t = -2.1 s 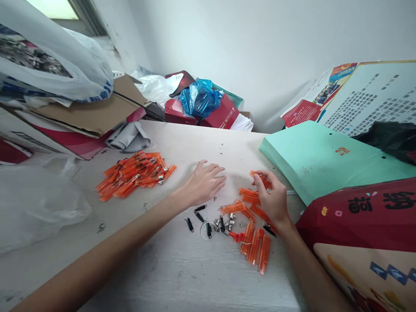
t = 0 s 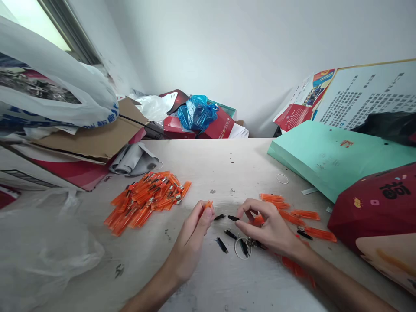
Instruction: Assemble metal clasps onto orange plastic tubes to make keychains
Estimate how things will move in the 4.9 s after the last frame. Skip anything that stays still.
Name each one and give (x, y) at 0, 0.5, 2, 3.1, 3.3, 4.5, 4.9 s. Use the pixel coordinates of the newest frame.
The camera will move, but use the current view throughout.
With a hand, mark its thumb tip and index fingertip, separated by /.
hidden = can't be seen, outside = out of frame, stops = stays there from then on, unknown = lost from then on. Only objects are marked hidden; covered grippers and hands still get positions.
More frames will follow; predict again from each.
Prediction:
translucent orange plastic tube: (208, 207) (213, 223) (221, 220) (220, 227) (220, 227) (223, 230) (224, 232)
left hand: (212, 207)/(211, 223) (226, 220)/(226, 225) (224, 218)/(226, 234) (230, 228)/(230, 236) (230, 229)/(231, 237) (231, 234)/(229, 242) (229, 235)/(222, 248)
right hand: (238, 225)/(239, 223) (232, 230)/(231, 227) (238, 219)/(235, 216) (234, 223)/(231, 220) (234, 223)/(232, 222) (232, 231)/(229, 228) (232, 237)/(228, 234)

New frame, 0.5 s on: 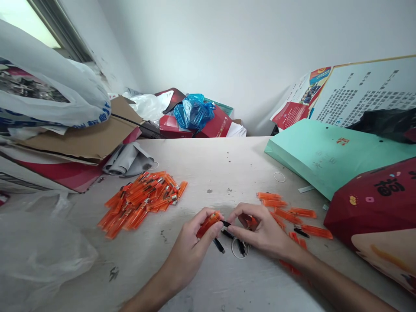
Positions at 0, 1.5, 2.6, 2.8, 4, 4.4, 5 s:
translucent orange plastic tube: (209, 224) (217, 221) (216, 228) (216, 228) (219, 230) (220, 233) (223, 234)
small black cylindrical insert: (226, 224) (233, 215) (226, 219) (226, 220) hidden hidden hidden
left hand: (222, 220)/(222, 226) (220, 219)/(222, 234) (226, 228)/(226, 237) (226, 230)/(227, 237) (227, 235)/(226, 243) (225, 235)/(218, 249) (222, 232)/(217, 255)
right hand: (229, 231)/(228, 227) (234, 219)/(231, 216) (230, 223)/(227, 220) (231, 223)/(228, 222) (228, 232)/(225, 228) (228, 237)/(224, 234) (227, 243)/(224, 241)

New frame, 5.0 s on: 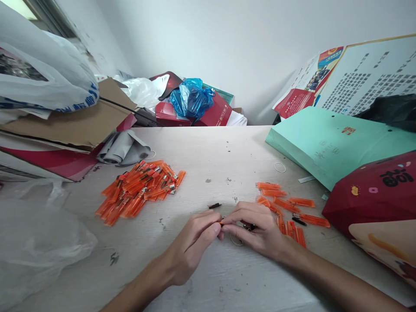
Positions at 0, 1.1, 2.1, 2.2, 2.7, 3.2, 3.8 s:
translucent orange plastic tube: (220, 224) (220, 230) (221, 229) (221, 229) (221, 230) (218, 234) (216, 223)
left hand: (219, 222)/(215, 243) (220, 226)/(214, 245) (220, 230)/(215, 246) (220, 231)/(216, 246) (218, 232)/(217, 246) (220, 239)/(218, 247) (219, 225)/(219, 233)
right hand: (225, 232)/(222, 230) (223, 232)/(228, 235) (226, 235)/(226, 235) (226, 236)/(226, 236) (226, 236)/(228, 236) (226, 238)/(225, 238) (232, 215)/(231, 217)

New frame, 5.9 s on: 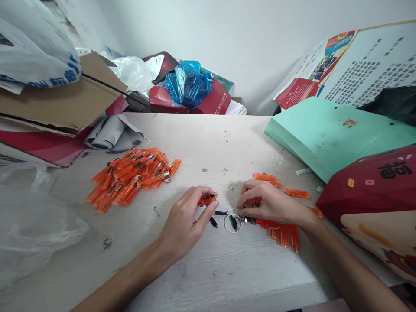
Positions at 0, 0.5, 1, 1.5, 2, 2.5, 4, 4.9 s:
translucent orange plastic tube: (207, 200) (207, 199) (208, 201) (212, 218) (207, 217) (203, 214) (203, 196) (206, 200)
small silver metal clasp: hidden (234, 204) (234, 206) (230, 214) (229, 214) (228, 214) hidden hidden
left hand: (215, 202)/(214, 199) (215, 201)/(213, 198) (216, 203)/(217, 204) (230, 217)/(227, 223) (228, 216)/(221, 226) (220, 211)/(221, 219) (209, 198)/(212, 195) (212, 200)/(213, 200)
right hand: (240, 215)/(240, 215) (237, 207)/(233, 209) (238, 209)/(235, 208) (235, 217)/(230, 217) (228, 221)/(224, 217) (227, 224)/(224, 218) (258, 170)/(261, 177) (262, 221)/(270, 225)

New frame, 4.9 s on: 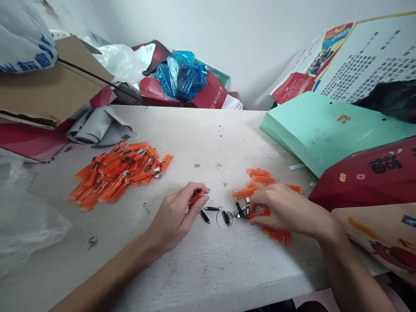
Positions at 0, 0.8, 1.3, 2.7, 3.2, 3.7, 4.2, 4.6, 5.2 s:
translucent orange plastic tube: (197, 197) (197, 201) (205, 212) (184, 192) (185, 196) (188, 196) (202, 208) (202, 212) (201, 207)
small red-orange plastic cap: (252, 215) (242, 208) hidden hidden hidden hidden (215, 206) (219, 210) (224, 205)
left hand: (203, 197)/(204, 196) (211, 200)/(210, 206) (221, 212)/(211, 229) (199, 189)/(202, 186) (201, 192)/(205, 190) (205, 194)/(208, 191) (217, 207)/(217, 197) (219, 211)/(224, 201) (207, 208)/(215, 223)
right hand: (254, 217)/(262, 220) (241, 210)/(245, 214) (221, 220)/(223, 214) (263, 166)/(259, 167) (267, 173)/(264, 173) (242, 173)/(242, 175) (221, 217)/(215, 204) (222, 220)/(215, 208) (226, 212)/(222, 211)

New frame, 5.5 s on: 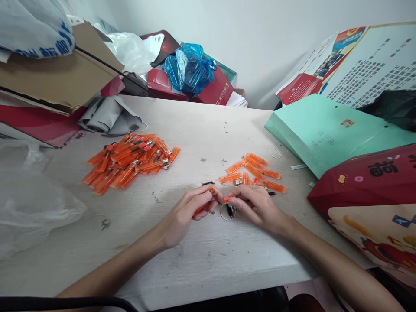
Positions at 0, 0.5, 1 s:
left hand: (211, 193)/(222, 207) (229, 206)/(223, 202) (229, 206)/(228, 207)
right hand: (230, 202)/(227, 205) (231, 202)/(232, 212) (230, 202)/(234, 214)

